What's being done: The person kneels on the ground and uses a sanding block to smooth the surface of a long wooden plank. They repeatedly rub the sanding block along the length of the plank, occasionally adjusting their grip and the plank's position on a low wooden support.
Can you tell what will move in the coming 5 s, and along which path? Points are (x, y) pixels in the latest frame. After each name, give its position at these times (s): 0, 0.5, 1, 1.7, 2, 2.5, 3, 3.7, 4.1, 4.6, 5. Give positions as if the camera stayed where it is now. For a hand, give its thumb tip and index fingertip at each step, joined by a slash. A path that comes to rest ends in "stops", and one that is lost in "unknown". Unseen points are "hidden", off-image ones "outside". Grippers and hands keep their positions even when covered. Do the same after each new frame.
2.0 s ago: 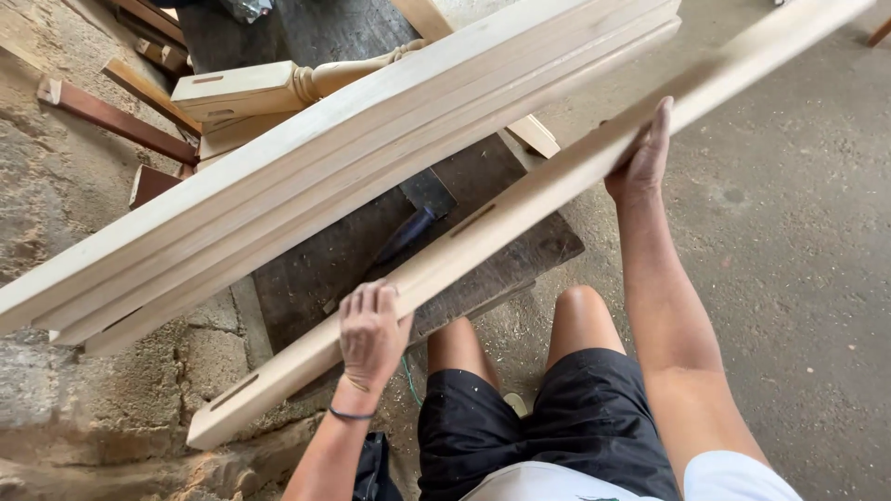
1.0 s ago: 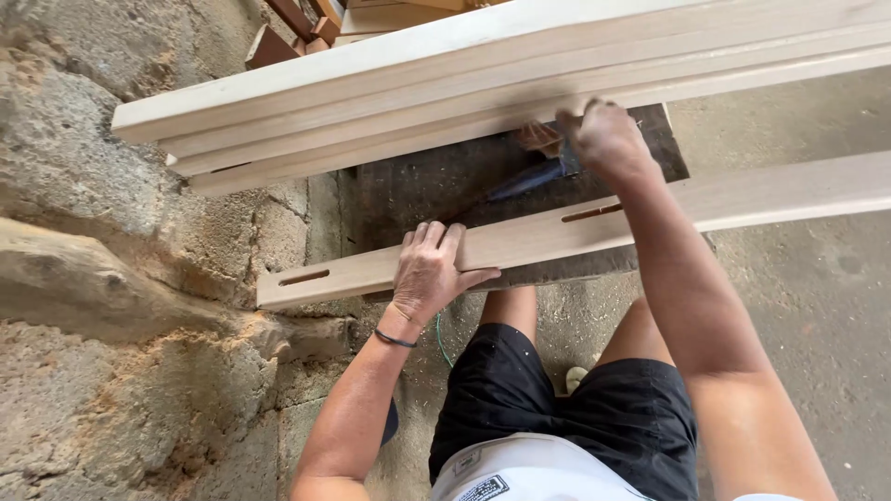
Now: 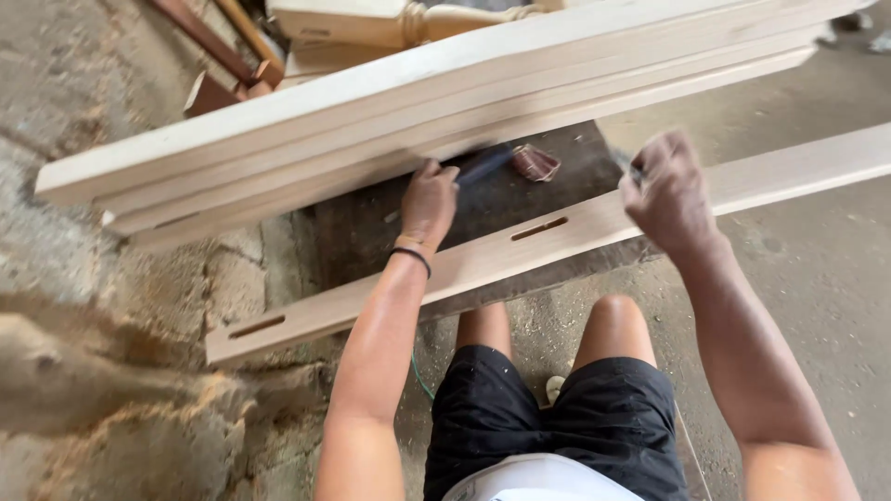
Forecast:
long pale wooden plank with slots: (543, 239) (561, 233) (533, 247) (531, 244) (533, 245) (534, 245) (533, 244) (530, 245) stops
dark sanding block: (631, 167) (536, 239) (573, 226) (668, 204) (631, 224) (708, 199) (803, 160) outside outside outside (766, 193)
left hand: (458, 187)/(458, 172) (498, 293)/(482, 237) (519, 284)/(494, 230) (529, 282)/(499, 233) (533, 282)/(501, 234) (539, 278)/(503, 235) (536, 279)/(500, 236) (533, 278)/(501, 233) stops
right hand: (632, 180)/(642, 168) (519, 276)/(517, 237) (556, 254)/(550, 225) (666, 231)/(654, 222) (784, 204)/(784, 182) (715, 227)/(699, 219) (809, 180)/(797, 152) outside outside outside (769, 226)/(759, 193)

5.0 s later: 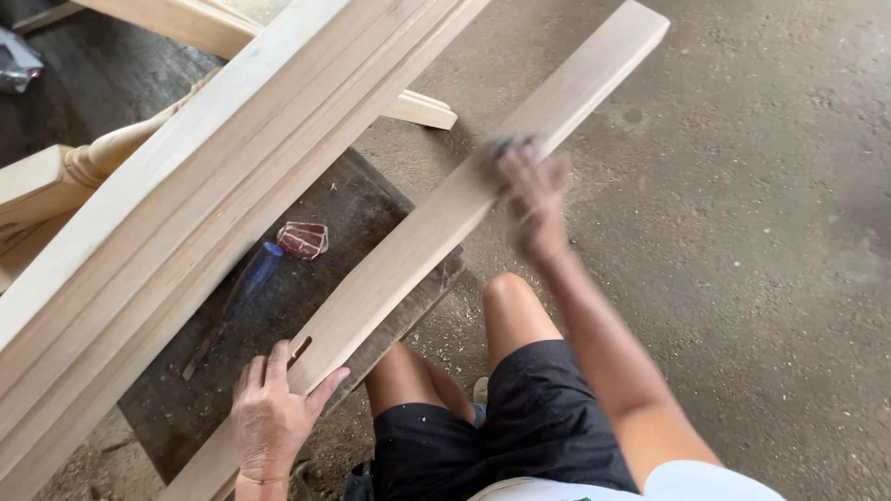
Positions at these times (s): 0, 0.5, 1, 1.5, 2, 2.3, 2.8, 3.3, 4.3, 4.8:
long pale wooden plank with slots: (331, 334) (329, 334) (328, 333) (323, 330) (306, 351) (299, 362) (313, 348) (299, 354) (265, 414) (243, 448)
dark sanding block: (511, 156) (431, 250) (485, 183) (436, 202) (453, 198) (233, 405) (278, 366) (376, 272) (181, 496) outside
left hand: (344, 373)/(285, 344) (342, 375)/(284, 347) (343, 370)/(284, 346) (343, 362)/(280, 337) (233, 476)/(170, 463) (218, 493)/(159, 478) outside outside outside outside
right hand: (526, 191)/(504, 160) (434, 283)/(423, 250) (495, 206)/(475, 173) (439, 232)/(420, 191) (434, 236)/(431, 192) (263, 434)/(226, 400) (298, 394)/(261, 375) (385, 306)/(359, 278) outside outside

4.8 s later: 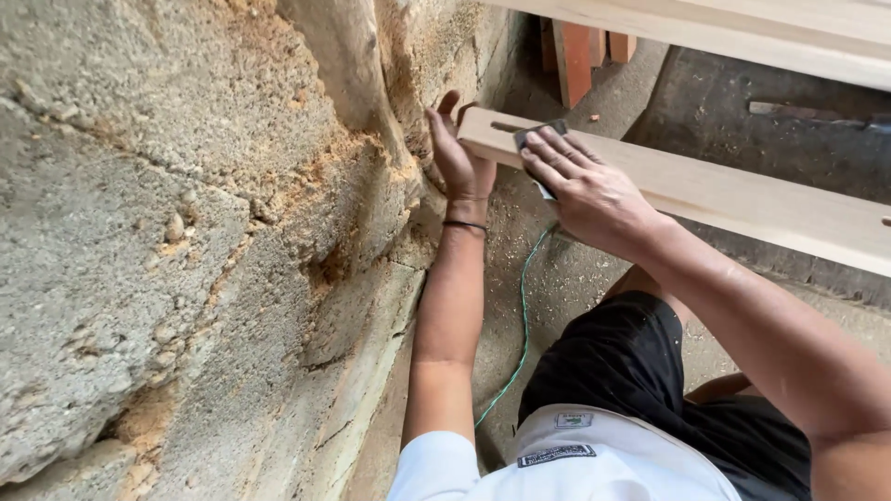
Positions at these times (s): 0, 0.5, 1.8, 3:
long pale wooden plank with slots: (856, 234) outside outside outside
dark sanding block: (540, 146) (696, 175) outside outside
left hand: (423, 112)/(454, 97) (436, 94)/(457, 97) outside outside
right hand: (533, 194)/(511, 152) (686, 224)/(686, 172) outside outside

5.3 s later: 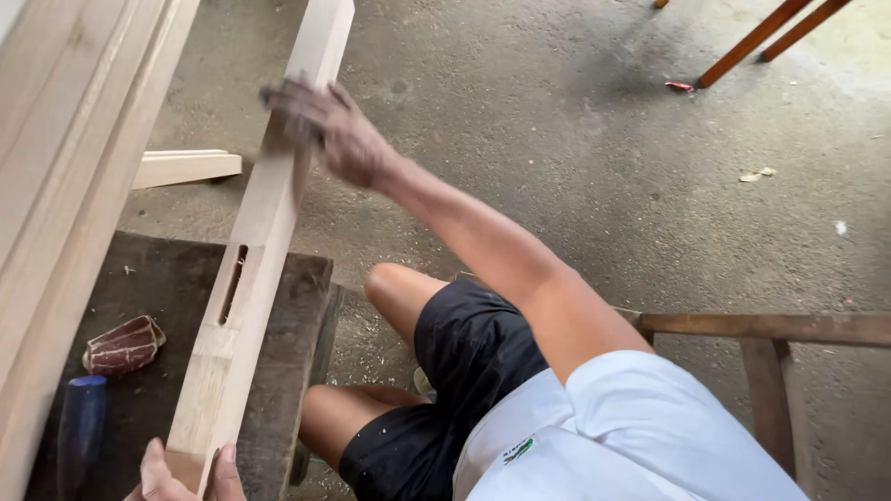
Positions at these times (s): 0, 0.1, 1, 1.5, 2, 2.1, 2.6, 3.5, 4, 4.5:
long pale wooden plank with slots: (212, 390) (213, 386) (211, 394) (210, 399) (214, 442) (200, 434) (205, 413) (210, 407) (201, 435) outside
dark sanding block: (290, 107) (280, 110) (293, 74) (285, 66) (284, 88) (261, 110) (292, 30) (280, 79) (190, 396) (170, 490)
right hand: (290, 133)/(259, 106) (283, 140)/(250, 104) (298, 90)/(273, 68) (276, 90)/(264, 67) (292, 118)/(268, 96) (264, 130)/(266, 98) (292, 48)/(270, 37) (300, 97)/(264, 84) (247, 390)/(175, 408) (224, 479)/outside

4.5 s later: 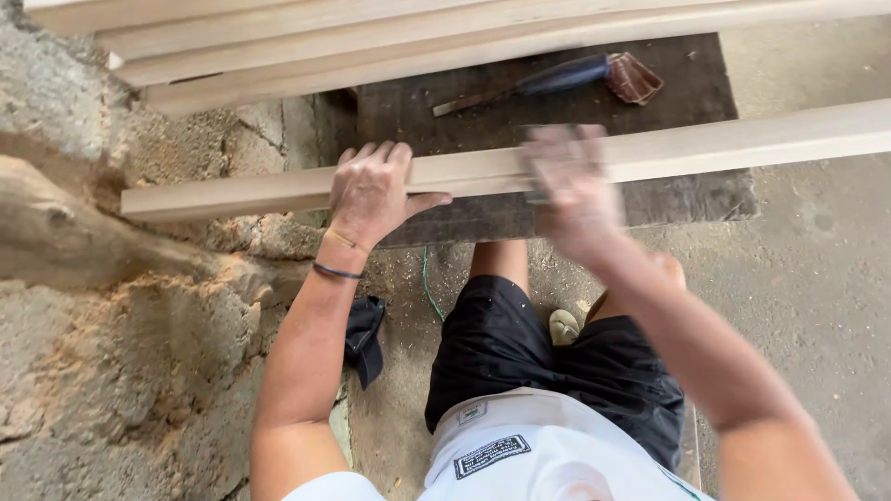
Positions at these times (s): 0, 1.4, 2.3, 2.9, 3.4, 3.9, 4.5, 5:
long pale wooden plank with slots: (536, 167) (445, 190) (539, 167) (571, 173) (580, 181) (569, 183) (566, 179) (533, 188)
dark sanding block: (553, 153) (197, 215) (777, 120) (745, 138) (723, 151) (670, 154) (609, 164) (234, 209)
left hand: (455, 202)/(401, 165) (75, 239)/(123, 200) (122, 238)/(146, 213) (128, 191)/(150, 190) (153, 188)/(162, 191) (153, 189)/(164, 194) (146, 198)/(161, 197) (145, 208)/(155, 193)
right hand: (552, 188)/(536, 144) (223, 227)/(174, 222) (772, 146)/(754, 133) unknown

